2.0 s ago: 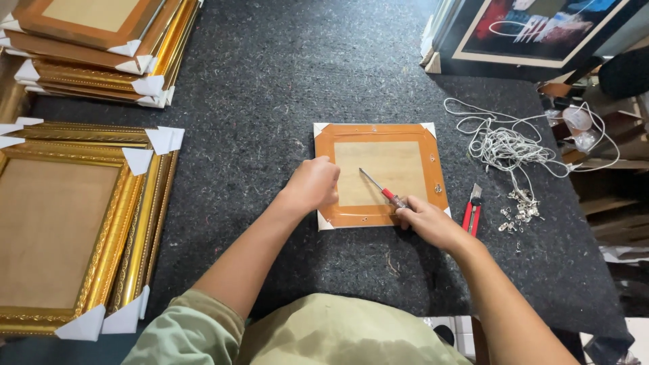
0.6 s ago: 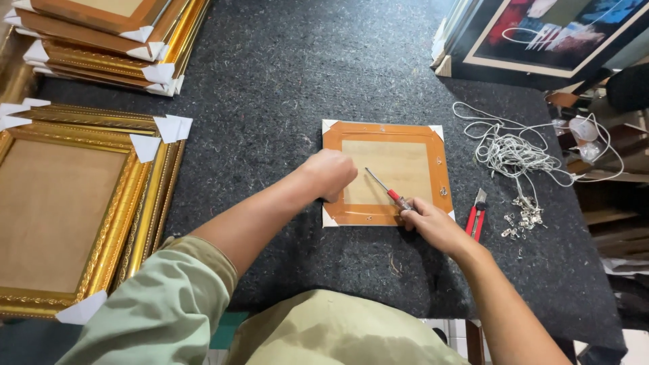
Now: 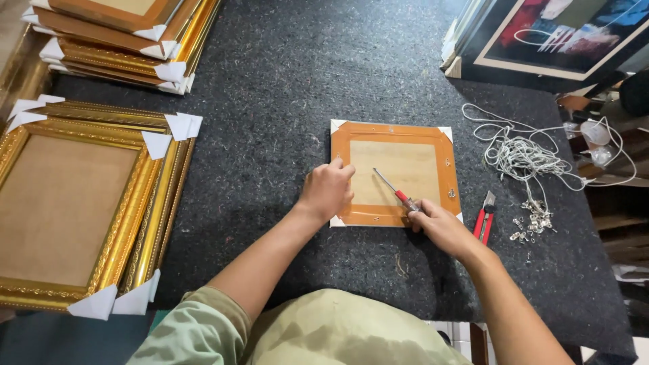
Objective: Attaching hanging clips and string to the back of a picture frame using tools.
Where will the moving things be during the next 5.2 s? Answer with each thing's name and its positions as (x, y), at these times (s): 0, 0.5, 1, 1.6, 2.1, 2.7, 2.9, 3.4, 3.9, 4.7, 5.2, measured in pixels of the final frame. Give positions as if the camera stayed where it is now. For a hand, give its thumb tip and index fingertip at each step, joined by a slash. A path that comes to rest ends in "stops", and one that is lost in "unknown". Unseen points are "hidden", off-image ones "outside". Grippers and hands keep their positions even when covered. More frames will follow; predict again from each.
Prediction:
red-collared screwdriver: (401, 195) (389, 199) (381, 183) (372, 178) (363, 168) (367, 162) (363, 171) (373, 167) (367, 169) stops
left hand: (345, 186)/(347, 178) (342, 186)/(342, 179) (341, 187)/(342, 180) (338, 188)/(341, 178) (344, 201)/(321, 178) (350, 190)/(341, 176) (349, 190)/(347, 172) stops
right hand: (410, 215)/(410, 220) (407, 213)/(403, 207) (402, 191)/(388, 177) (394, 180)/(376, 171) (392, 165)/(378, 164) (394, 156)/(375, 148) (383, 175)/(376, 172) (409, 170)/(385, 152) (379, 149)/(395, 161) (399, 162)/(380, 152) (372, 152)/(397, 140)

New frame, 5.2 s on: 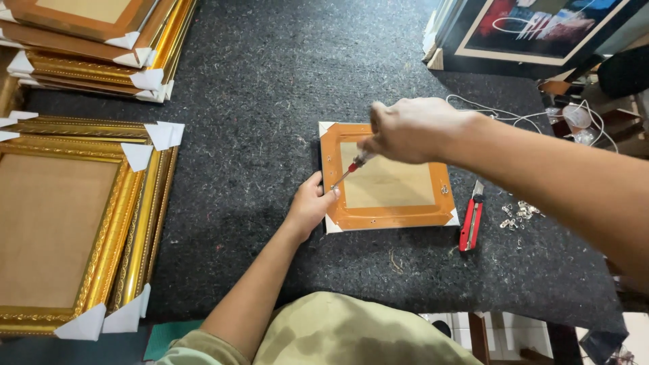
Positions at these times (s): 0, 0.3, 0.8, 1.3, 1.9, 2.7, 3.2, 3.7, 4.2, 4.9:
right hand: (361, 152)/(386, 138) (374, 171)/(378, 160) (386, 148)/(370, 153) (361, 151)/(371, 140) (372, 159)/(368, 160) (381, 159)/(361, 165) (363, 164)/(366, 150) (355, 164)/(351, 170) (370, 171)/(368, 173) (372, 166)/(360, 170)

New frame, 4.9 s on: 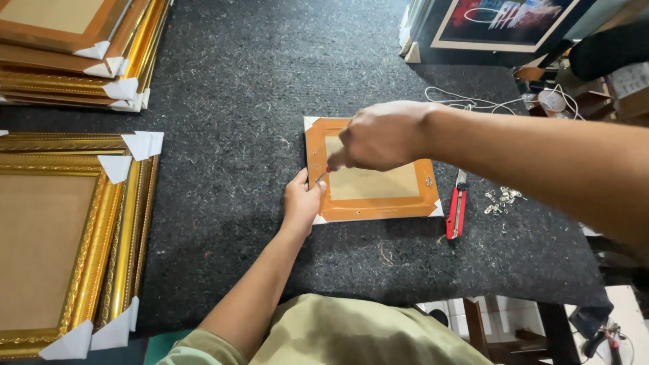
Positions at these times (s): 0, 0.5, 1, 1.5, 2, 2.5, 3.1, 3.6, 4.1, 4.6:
red-collared screwdriver: (330, 169) (337, 159) (335, 164) (334, 166) (331, 165) (350, 166) (451, 199) (484, 182) (480, 183) (479, 189)
left hand: (324, 182)/(317, 165) (326, 183)/(317, 163) (326, 183)/(316, 164) (323, 185)/(316, 167) (329, 183)/(321, 164) (325, 181)/(318, 163) (301, 213)/(282, 180) (301, 227)/(284, 193) (300, 227)/(285, 195) (295, 229)/(284, 199)
right hand: (351, 160)/(340, 165) (349, 143)/(339, 140) (334, 159)/(342, 156) (341, 161)/(340, 165) (351, 149)/(341, 159) (357, 158)/(373, 165) (459, 224)/(452, 225) (481, 207)/(492, 189) (478, 209)/(487, 190) (478, 210)/(485, 192)

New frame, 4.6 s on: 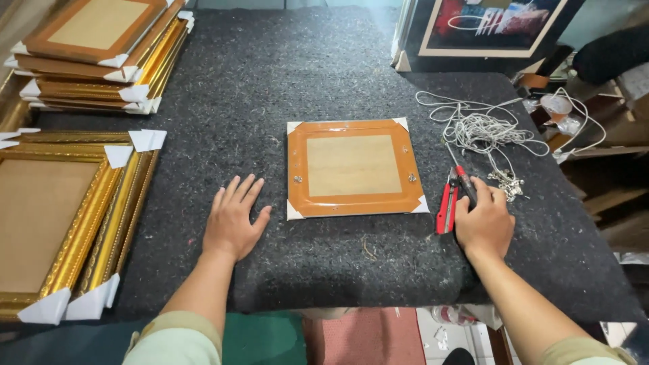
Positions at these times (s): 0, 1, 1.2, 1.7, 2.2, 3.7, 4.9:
red-collared screwdriver: (461, 174) (463, 176) (463, 175) (464, 173) (463, 166) (479, 168) (479, 168)
tangled pile of white string: (481, 130) (481, 130) (481, 130) (481, 130) (481, 130) (508, 106) (489, 120)
left hand: (269, 210)/(261, 182) (269, 210)/(263, 182) (269, 210)/(263, 181) (270, 211)/(263, 181) (269, 203)/(262, 175) (446, 162)/(449, 165) (305, 60)/(327, 96)
right hand: (464, 200)/(472, 182) (466, 202)/(474, 183) (465, 201)/(474, 183) (467, 200)/(476, 180) (467, 192)/(476, 172) (553, 123)/(544, 126) (509, 125)/(507, 122)

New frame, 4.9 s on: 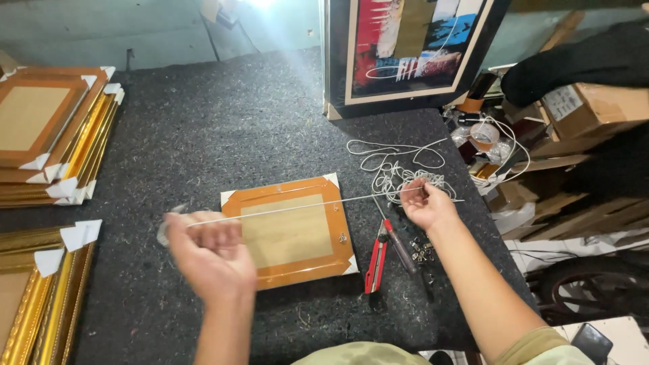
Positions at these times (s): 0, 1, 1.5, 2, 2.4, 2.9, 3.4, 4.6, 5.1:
short piece of white string: (289, 209) (343, 223) (344, 229) (345, 235) (343, 249) (286, 253) (289, 247) (284, 256) (284, 249)
left hand: (171, 214)/(196, 247) (319, 215)/(321, 229) (282, 208)/(304, 218) (329, 243)/(334, 260) (313, 244)/(321, 265) (316, 232)/(330, 223) (349, 258)/(343, 265) (305, 228)/(321, 233) (340, 243)/(340, 236)
right hand: (424, 182)/(421, 181) (410, 174)/(410, 174) (354, 208)/(343, 218) (374, 202)/(366, 206) (404, 192)/(399, 192) (361, 222)/(355, 223) (349, 228)/(345, 230) (321, 258)/(329, 243) (332, 248)/(341, 242)

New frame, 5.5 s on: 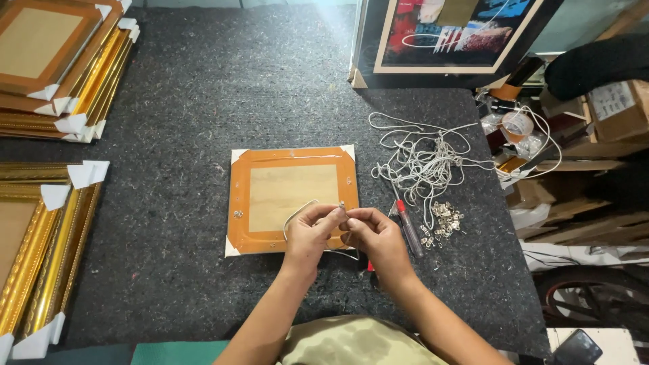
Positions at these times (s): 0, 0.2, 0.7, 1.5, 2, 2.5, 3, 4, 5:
short piece of white string: (295, 215) (297, 215) (333, 248) (284, 234) (277, 227) (266, 222) (264, 220) (260, 223) (258, 224)
left hand: (345, 212)/(343, 207) (345, 213)/(341, 207) (343, 222)/(339, 214) (278, 251)/(276, 248) (220, 212)/(224, 229) (225, 216)/(230, 208) (225, 214)/(231, 210) (224, 214)/(229, 209) (222, 219)/(226, 213)
right hand: (348, 220)/(348, 215) (349, 218)/(348, 220) (351, 222)/(350, 226) (279, 250)/(284, 242) (265, 233)/(274, 235) (241, 200)/(249, 199) (240, 197)/(244, 199) (239, 199)/(244, 199) (234, 201)/(241, 201)

